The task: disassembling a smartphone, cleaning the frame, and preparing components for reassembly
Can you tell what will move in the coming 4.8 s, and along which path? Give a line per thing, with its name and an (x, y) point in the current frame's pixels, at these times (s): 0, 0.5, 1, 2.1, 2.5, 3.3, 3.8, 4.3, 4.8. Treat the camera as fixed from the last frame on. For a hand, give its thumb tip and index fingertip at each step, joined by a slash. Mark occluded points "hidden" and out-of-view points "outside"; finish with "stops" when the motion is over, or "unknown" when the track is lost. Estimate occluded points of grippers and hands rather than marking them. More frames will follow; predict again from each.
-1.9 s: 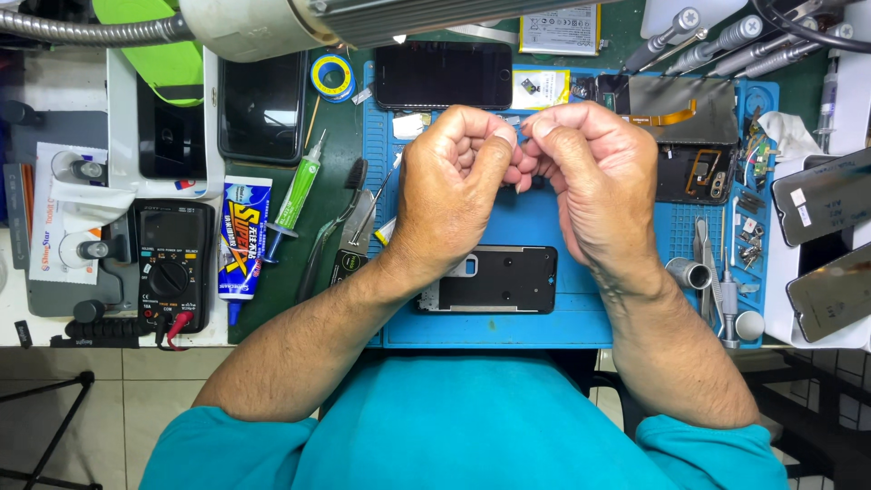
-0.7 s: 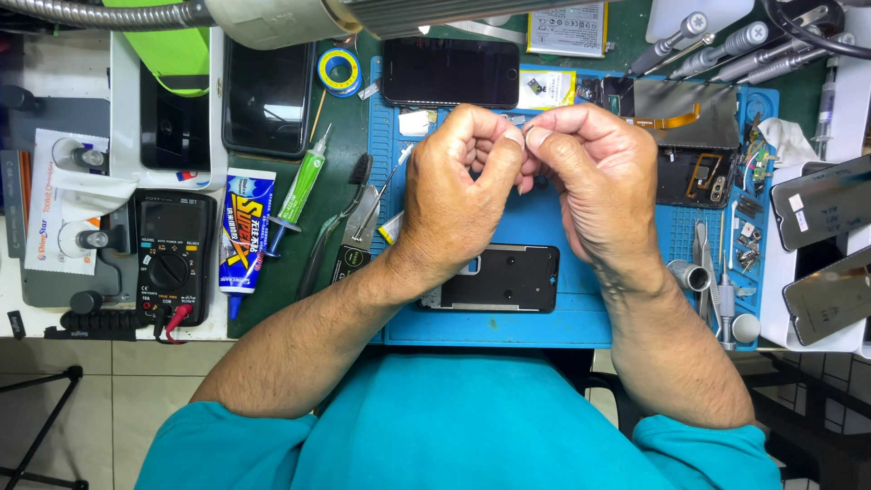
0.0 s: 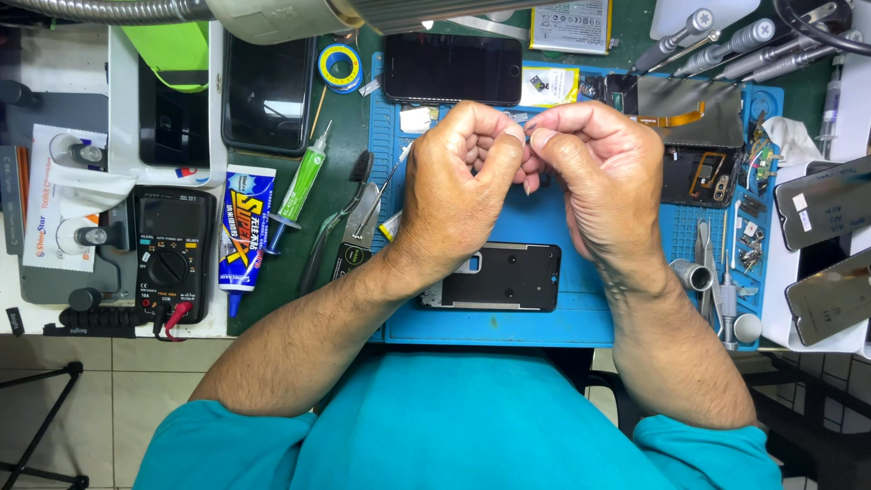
left hand: (508, 135)/(521, 141) (515, 138)/(525, 145) (511, 136)/(523, 144) (510, 135)/(522, 144) (512, 138)/(524, 144) (511, 134)/(526, 144) (522, 140)/(532, 147) (507, 129)/(513, 163) (533, 142)/(538, 137)
right hand: (535, 131)/(531, 127) (535, 134)/(534, 130) (544, 130)/(532, 128) (563, 122)/(554, 157) (545, 126)/(538, 136) (553, 125)/(543, 142) (552, 128)/(543, 145) (564, 122)/(552, 140) (567, 127)/(554, 145)

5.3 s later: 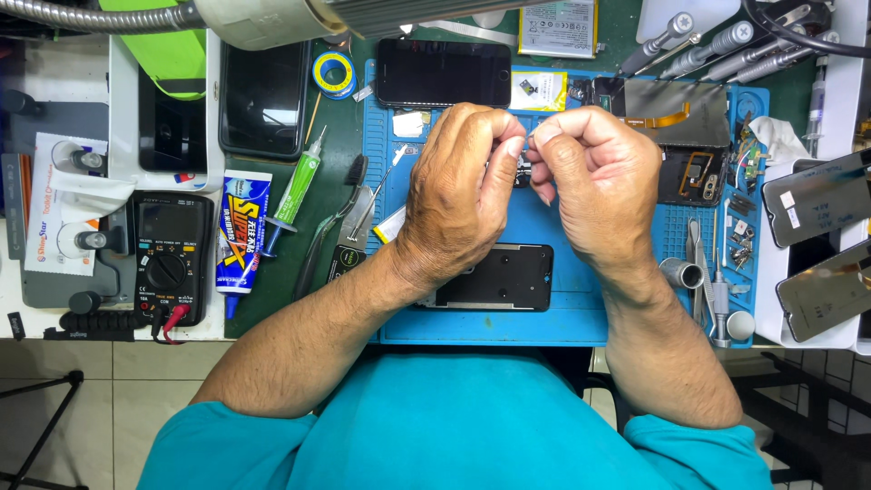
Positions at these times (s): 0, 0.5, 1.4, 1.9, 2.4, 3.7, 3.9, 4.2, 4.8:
left hand: (513, 136)/(521, 141) (508, 135)/(514, 141) (504, 131)/(509, 144) (502, 133)/(510, 146) (504, 136)/(512, 148) (504, 136)/(511, 154) (505, 138)/(509, 153) (505, 141)/(508, 159) (509, 146)/(505, 163)
right hand: (546, 130)/(536, 148) (548, 127)/(537, 147) (551, 119)/(535, 143) (543, 126)/(529, 135) (535, 132)/(527, 147) (531, 125)/(528, 143) (536, 128)/(528, 150) (538, 127)/(528, 152) (593, 113)/(598, 139)

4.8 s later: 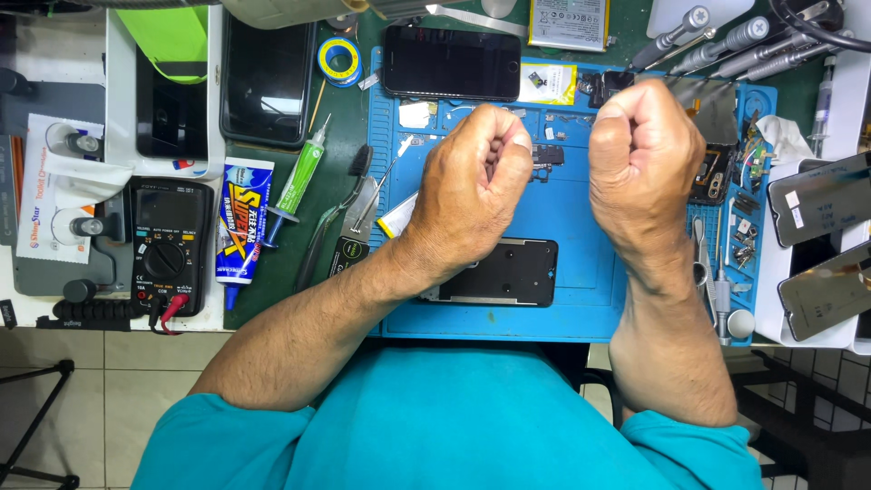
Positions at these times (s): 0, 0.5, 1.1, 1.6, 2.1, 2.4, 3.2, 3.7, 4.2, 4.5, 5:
tiny thin black mesh strip: hidden hidden hidden (545, 132) (552, 127) (544, 136) hidden hidden hidden hidden (573, 232)
left hand: (520, 139)/(515, 157) (525, 136)/(520, 151) (504, 135)/(506, 157) (530, 128)/(537, 150) (529, 131)/(525, 147) (534, 138)/(529, 154) (546, 158)/(537, 172) (562, 222)/(556, 220) (574, 216)/(557, 216) (572, 215)/(562, 205) (554, 214)/(536, 206)
right hand: (607, 108)/(608, 134) (551, 131)/(552, 134) (580, 118)/(577, 136) (567, 131)/(562, 126) (572, 125)/(566, 127) (561, 132)/(558, 143) (589, 120)/(588, 105) (630, 241)/(619, 231) (598, 263)/(586, 241) (591, 265)/(580, 236) (596, 262)/(579, 238)

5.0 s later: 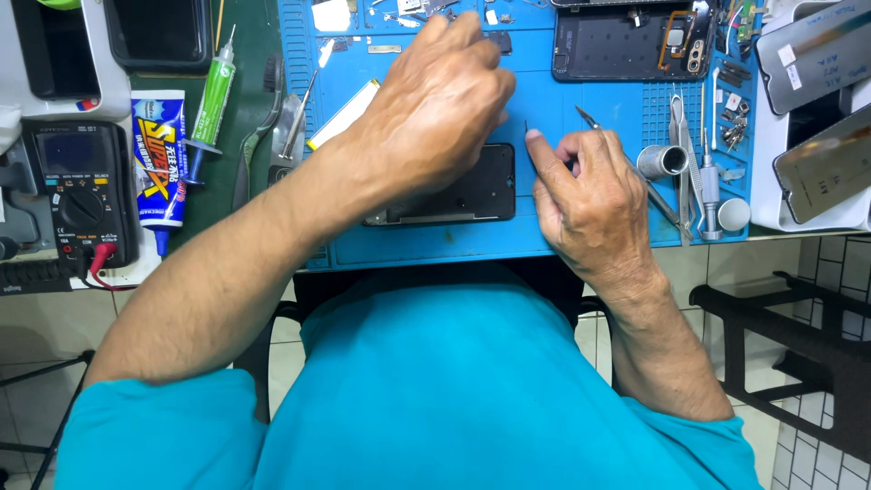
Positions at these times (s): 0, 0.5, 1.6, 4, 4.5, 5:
green and black toothbrush: (255, 136) (255, 136) (255, 136) outside outside outside
left hand: (503, 112)/(480, 105) (468, 175)/(459, 134) (257, 151)/(221, 150) unknown
right hand: (556, 163)/(531, 133) (559, 162)/(534, 130) (583, 26)/outside outside outside outside

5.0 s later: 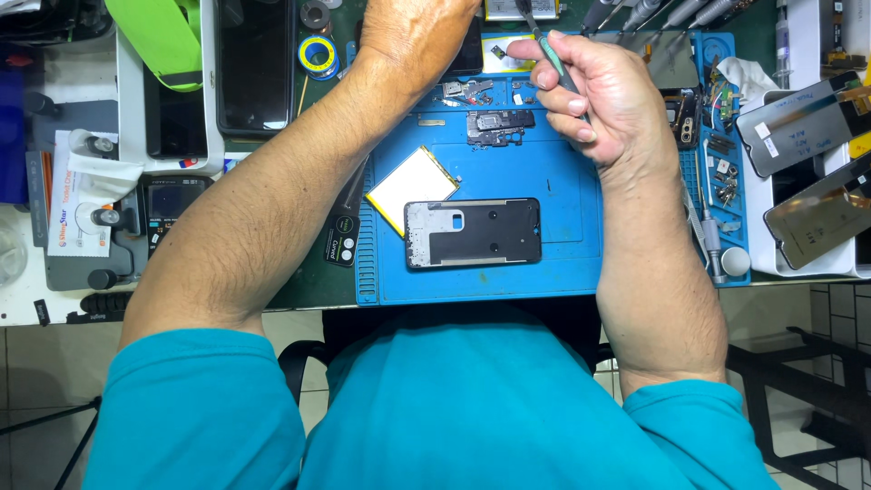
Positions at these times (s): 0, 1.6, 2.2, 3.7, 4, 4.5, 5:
green and black toothbrush: (559, 65) (624, 204) (601, 225) (602, 227) (617, 225) (615, 210) (557, 197)
left hand: (379, 11)/(389, 26) (506, 112)/(531, 112) (521, 171)/(558, 170) (531, 177)/(554, 166) (526, 176)/(558, 167) (524, 156)/(559, 163) (538, 220)/(550, 186)
right hand: (553, 39)/(514, 47) (620, 220)/(620, 198) (597, 235)/(602, 205) (599, 231)/(600, 206) (616, 230)/(615, 205) (609, 223)/(611, 203) (569, 205)/(568, 197)

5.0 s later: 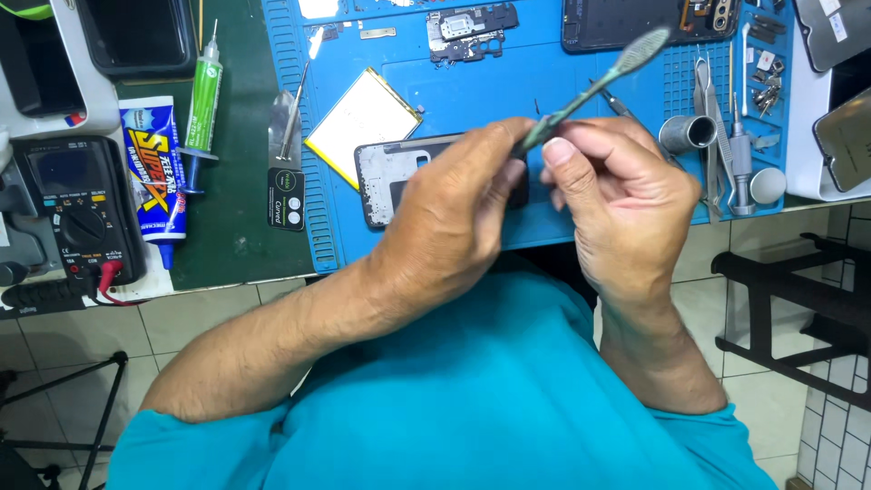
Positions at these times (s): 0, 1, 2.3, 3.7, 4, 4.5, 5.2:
green and black toothbrush: (547, 125) (464, 119) (459, 98) (454, 105) (457, 91) (464, 92) (465, 91)
left hand: (517, 166)/(531, 117) (428, 122)/(467, 87) (430, 99)/(462, 71) (435, 104)/(461, 73) (433, 95)/(464, 69) (440, 90)/(469, 69) (433, 95)/(469, 73)
right hand: (558, 140)/(558, 128) (554, 141)/(542, 116) (557, 156)/(542, 118) stops

